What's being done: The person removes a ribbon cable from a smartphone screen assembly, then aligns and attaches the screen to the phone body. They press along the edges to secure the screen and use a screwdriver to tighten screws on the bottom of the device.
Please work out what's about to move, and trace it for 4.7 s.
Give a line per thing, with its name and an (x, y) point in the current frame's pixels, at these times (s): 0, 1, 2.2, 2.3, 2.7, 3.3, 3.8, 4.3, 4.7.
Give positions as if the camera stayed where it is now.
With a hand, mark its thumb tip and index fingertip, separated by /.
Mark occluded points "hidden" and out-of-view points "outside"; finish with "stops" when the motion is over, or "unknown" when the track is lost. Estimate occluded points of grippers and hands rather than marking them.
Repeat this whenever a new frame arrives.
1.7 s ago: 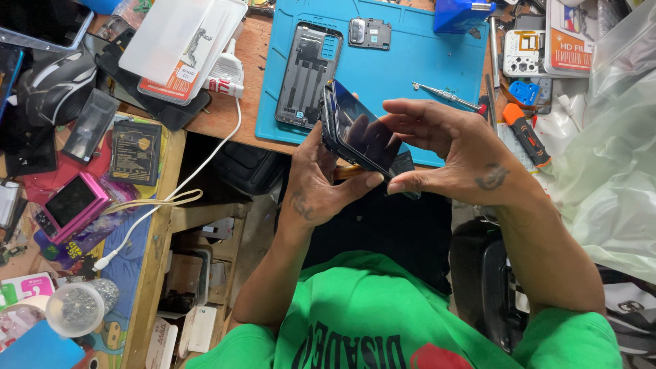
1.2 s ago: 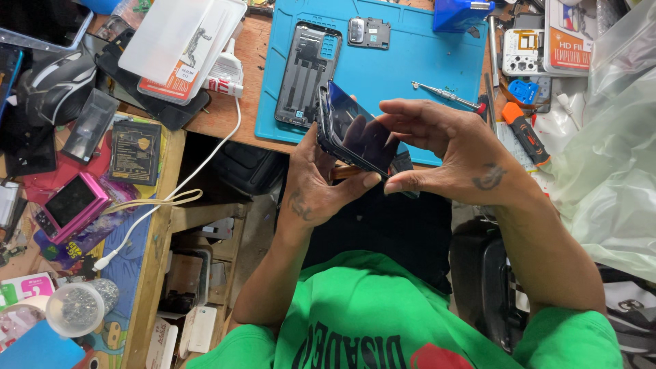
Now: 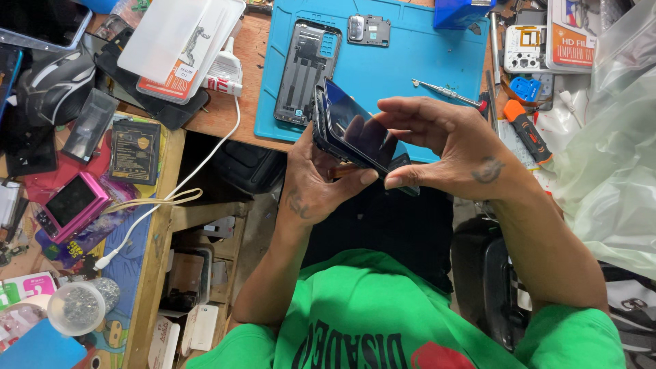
black smartphone with open back: (362, 133) (357, 138) (354, 144) (353, 146) (352, 148) (348, 136) (349, 134) (343, 136) (344, 152)
left hand: (374, 175)/(352, 119) (371, 179)/(346, 111) (374, 186)/(347, 110) (371, 187)/(346, 110) (365, 194)/(347, 106) (367, 176)/(335, 92) (370, 174)/(339, 88) (363, 180)/(335, 91) (362, 200)/(340, 104)
right hand: (392, 184)/(382, 103) (387, 189)/(377, 108) (391, 195)/(389, 117) (396, 179)/(391, 117) (400, 178)/(388, 136) (394, 217)/(394, 157) (396, 218)/(400, 162) (394, 213)/(396, 173) (405, 213)/(402, 159)

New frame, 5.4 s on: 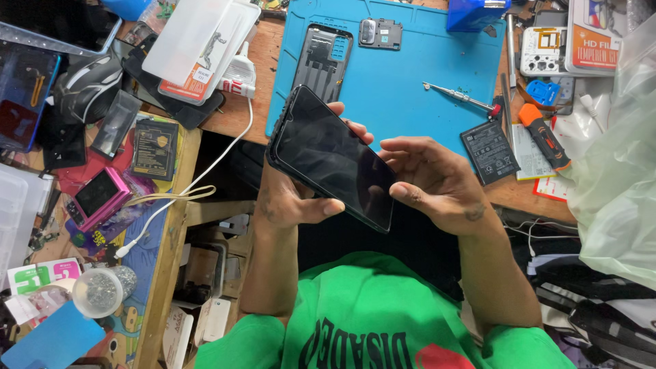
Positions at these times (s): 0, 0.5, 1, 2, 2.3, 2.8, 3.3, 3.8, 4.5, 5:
black smartphone with open back: (331, 157) (340, 160) (352, 167) (380, 166) (382, 167) (380, 174) (374, 174) (371, 176) (367, 192) (366, 194)
left hand: (344, 206)/(338, 104) (362, 217)/(347, 115) (373, 223)/(347, 107) (399, 227)/(385, 112) (403, 225)/(380, 116) (406, 233)/(392, 139) (404, 235)/(393, 143) (400, 237)/(387, 147) (390, 248)/(373, 164) (388, 250)/(369, 163)
right hand: (395, 190)/(387, 147) (390, 190)/(378, 156) (385, 201)/(367, 164) (391, 203)/(371, 156) (394, 205)/(367, 164) (391, 209)/(362, 163) (389, 209)/(363, 168) (390, 211)/(363, 175) (392, 214)/(368, 174) (389, 212)/(375, 171)

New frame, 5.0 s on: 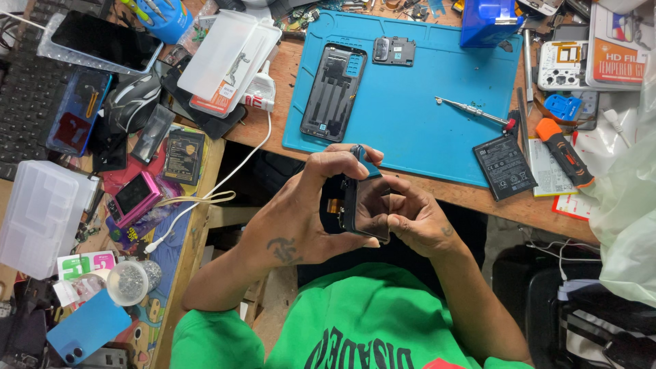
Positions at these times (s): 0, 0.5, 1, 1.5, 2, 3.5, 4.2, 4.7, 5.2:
black smartphone with open back: (366, 199) (365, 199) (368, 188) (384, 177) (374, 155) (372, 151) (374, 157) (374, 162) (373, 165)
left hand: (378, 250)/(357, 166) (378, 251)/(354, 169) (379, 241)/(358, 156) (380, 235)/(344, 129) (319, 133)/(332, 134) (314, 123)/(324, 135) (321, 137)/(322, 145) (324, 146)/(329, 151) (328, 154)/(328, 156)
right hand: (393, 220)/(381, 179) (396, 220)/(383, 175) (394, 216)/(383, 177) (400, 210)/(416, 169) (405, 203)/(416, 167) (409, 197)/(422, 164) (412, 195)/(420, 167) (407, 200)/(416, 167) (406, 201)/(413, 168)

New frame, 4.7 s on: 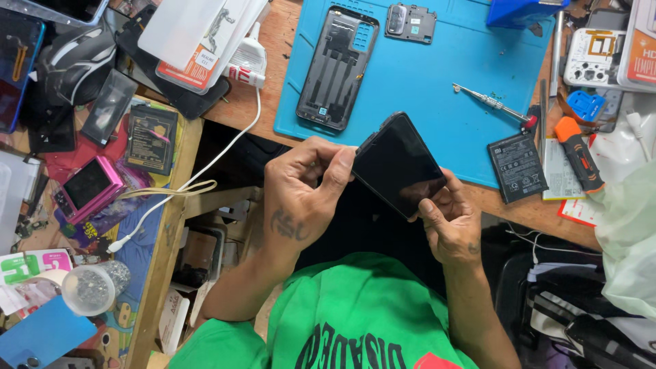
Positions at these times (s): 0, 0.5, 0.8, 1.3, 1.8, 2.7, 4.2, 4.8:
black smartphone with open back: (399, 166) (396, 168) (396, 170) (402, 169) (416, 171) (416, 171) (422, 174) (422, 169)
left hand: (351, 153)/(355, 158) (353, 162)/(352, 164) (352, 161)/(352, 161) (352, 160)/(353, 154) (395, 142)/(394, 114) (408, 131)/(417, 121) (415, 144)/(426, 122) (406, 124)/(413, 100)
right hand: (424, 203)/(437, 167) (422, 204)/(434, 168) (421, 206)/(435, 170) (428, 208)/(442, 174) (441, 207)/(469, 180) (433, 205)/(461, 176) (436, 203)/(458, 171) (444, 208)/(456, 174)

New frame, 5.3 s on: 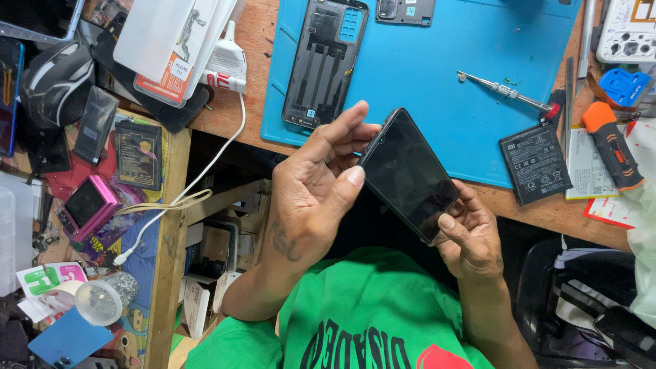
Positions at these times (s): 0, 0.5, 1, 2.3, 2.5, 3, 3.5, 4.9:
black smartphone with open back: (409, 174) (410, 167) (418, 181) (418, 183) (421, 171) (428, 136) (384, 141) (369, 135)
left hand: (358, 173)/(362, 107) (363, 150)/(349, 125) (375, 179)/(329, 102) (408, 225)/(410, 159) (418, 214)/(421, 155) (411, 207)/(397, 135) (381, 210)/(371, 140) (378, 206)/(353, 138)
right hand: (446, 220)/(445, 179) (443, 218)/(452, 180) (475, 238)/(495, 243) (478, 265)/(474, 228) (460, 237)/(469, 202) (442, 214)/(469, 190) (471, 192)/(480, 189) (425, 196)/(425, 187)

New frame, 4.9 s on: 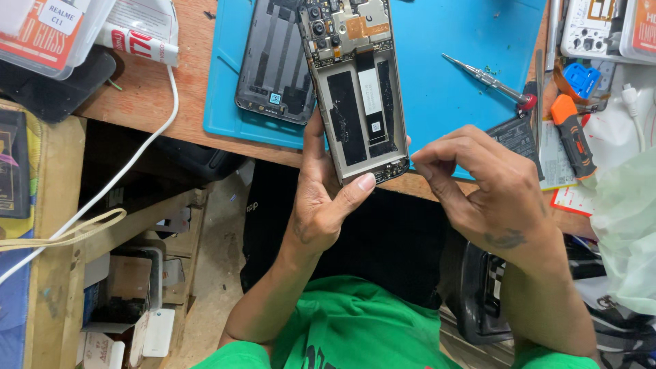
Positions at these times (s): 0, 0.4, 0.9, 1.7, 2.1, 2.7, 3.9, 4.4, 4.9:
left hand: (370, 180)/(330, 94) (369, 178)/(329, 101) (369, 180)/(330, 96) (360, 185)/(322, 98) (364, 185)/(318, 104) (365, 185)/(315, 105) (384, 168)/(325, 99) (380, 169)/(328, 102) (382, 169)/(328, 104)
right hand: (423, 165)/(425, 152) (411, 162)/(415, 150) (405, 170)/(415, 161) (385, 179)/(413, 157) (380, 172)/(404, 155) (384, 171)/(400, 160) (389, 167)/(409, 148) (567, 116)/(567, 100) (550, 93)/(564, 94)

